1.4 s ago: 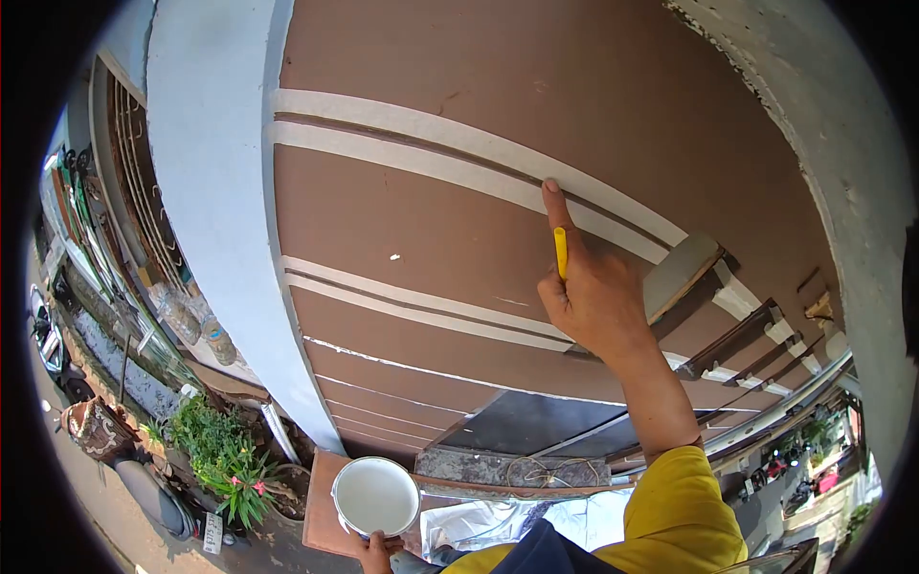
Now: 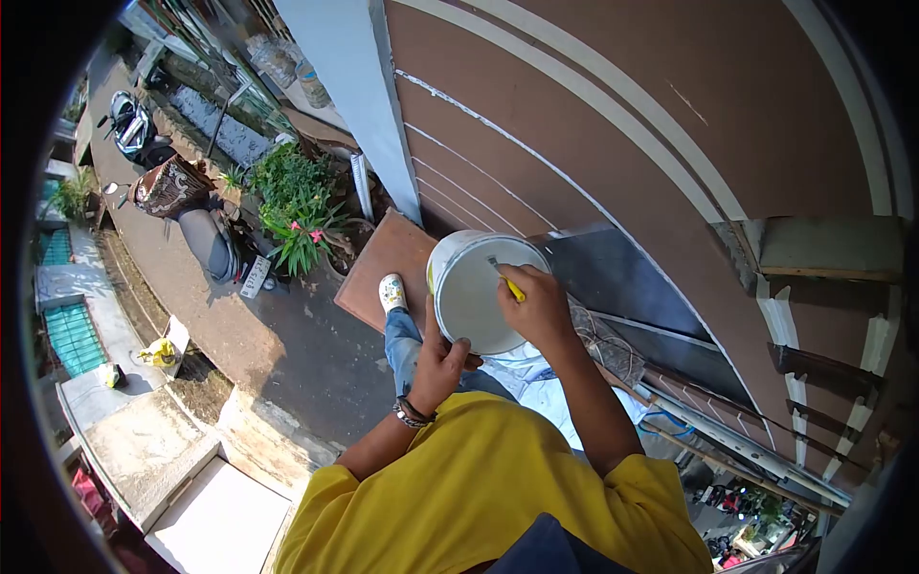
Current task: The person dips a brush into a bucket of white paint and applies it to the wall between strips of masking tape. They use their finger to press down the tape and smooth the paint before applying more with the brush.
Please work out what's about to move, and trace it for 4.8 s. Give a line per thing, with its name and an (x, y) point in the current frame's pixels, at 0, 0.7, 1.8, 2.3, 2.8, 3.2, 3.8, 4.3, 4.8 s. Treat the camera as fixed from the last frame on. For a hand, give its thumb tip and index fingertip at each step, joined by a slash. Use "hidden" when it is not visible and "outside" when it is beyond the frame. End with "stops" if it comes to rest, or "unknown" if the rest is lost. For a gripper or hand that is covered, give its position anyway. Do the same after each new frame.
white paint bucket: (485, 293) (505, 294) (465, 241) (431, 222) (397, 209) (387, 202) (381, 197) (377, 193) (384, 193)
yellow-handled paintbrush: (508, 281) (511, 278) (697, 195) hidden hidden hidden hidden hidden hidden
left hand: (464, 343)/(432, 296) (483, 343)/(453, 295) (437, 302)/(409, 248) (402, 280)/(382, 228) (365, 267)/(349, 215) (351, 256)/(344, 214) (341, 248)/(342, 214) (337, 243)/(339, 206) (340, 239)/(347, 209)
right hand: (502, 282)/(501, 270) (504, 280)/(502, 264) (707, 279)/(718, 228) unknown

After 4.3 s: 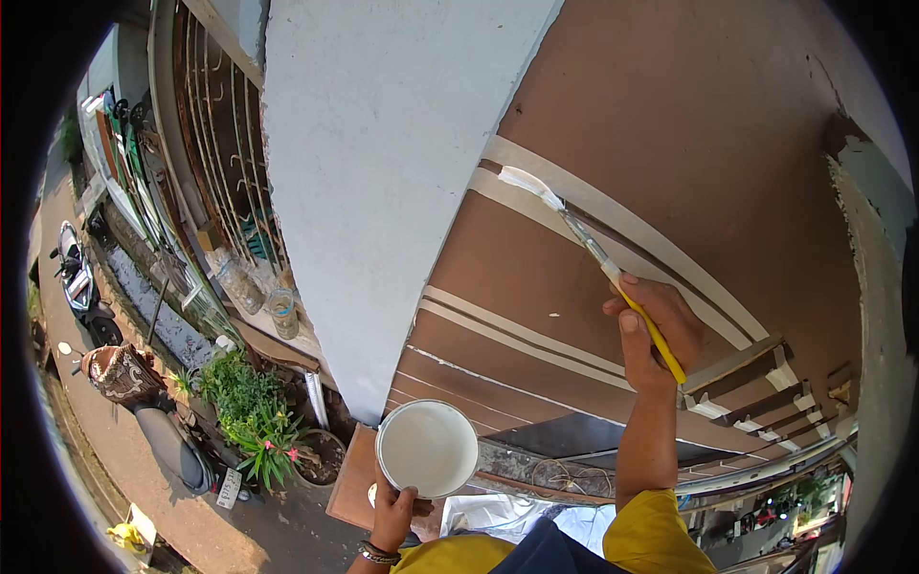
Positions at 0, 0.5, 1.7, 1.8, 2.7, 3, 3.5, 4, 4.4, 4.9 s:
yellow-handled paintbrush: (615, 276) (642, 293) (642, 304) (612, 292) (553, 256) (549, 253) (552, 251) (553, 248) (549, 251) (549, 257)
right hand: (620, 309)/(622, 282) (647, 321)/(648, 295) (660, 335)/(656, 306) (632, 325)/(625, 293) (565, 284)/(561, 253) (556, 278)/(556, 249) (559, 279)/(558, 249) (562, 275)/(558, 246) (556, 276)/(557, 248) (558, 281)/(555, 255)

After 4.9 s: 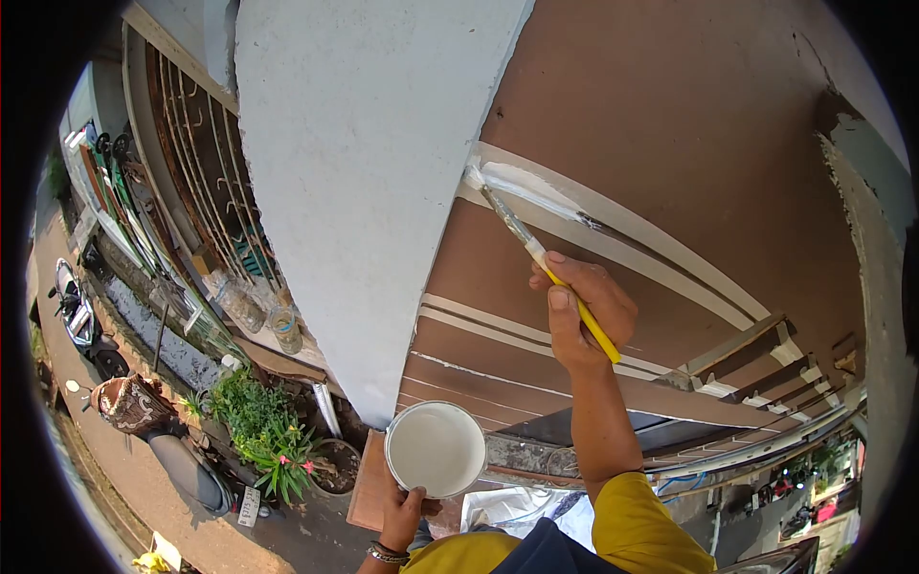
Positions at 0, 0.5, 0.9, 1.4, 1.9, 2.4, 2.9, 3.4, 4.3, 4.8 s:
yellow-handled paintbrush: (543, 260) (578, 270) (559, 253) (538, 265) (548, 255) (543, 262) (638, 314) (642, 313) (682, 326) (679, 320)
left hand: (420, 490)/(400, 461) (423, 490)/(400, 459) (424, 493)/(404, 462) (419, 493)/(396, 460) (420, 491)/(398, 461) (422, 491)/(400, 459) (423, 492)/(402, 457) (429, 489)/(416, 460) stops
right hand: (554, 283)/(549, 258) (586, 292)/(584, 265) (570, 279)/(565, 248) (549, 287)/(546, 261) (558, 283)/(554, 253) (552, 284)/(550, 259) (647, 347)/(650, 321) (647, 339)/(648, 318) (673, 347)/(681, 328) (677, 341)/(679, 324)

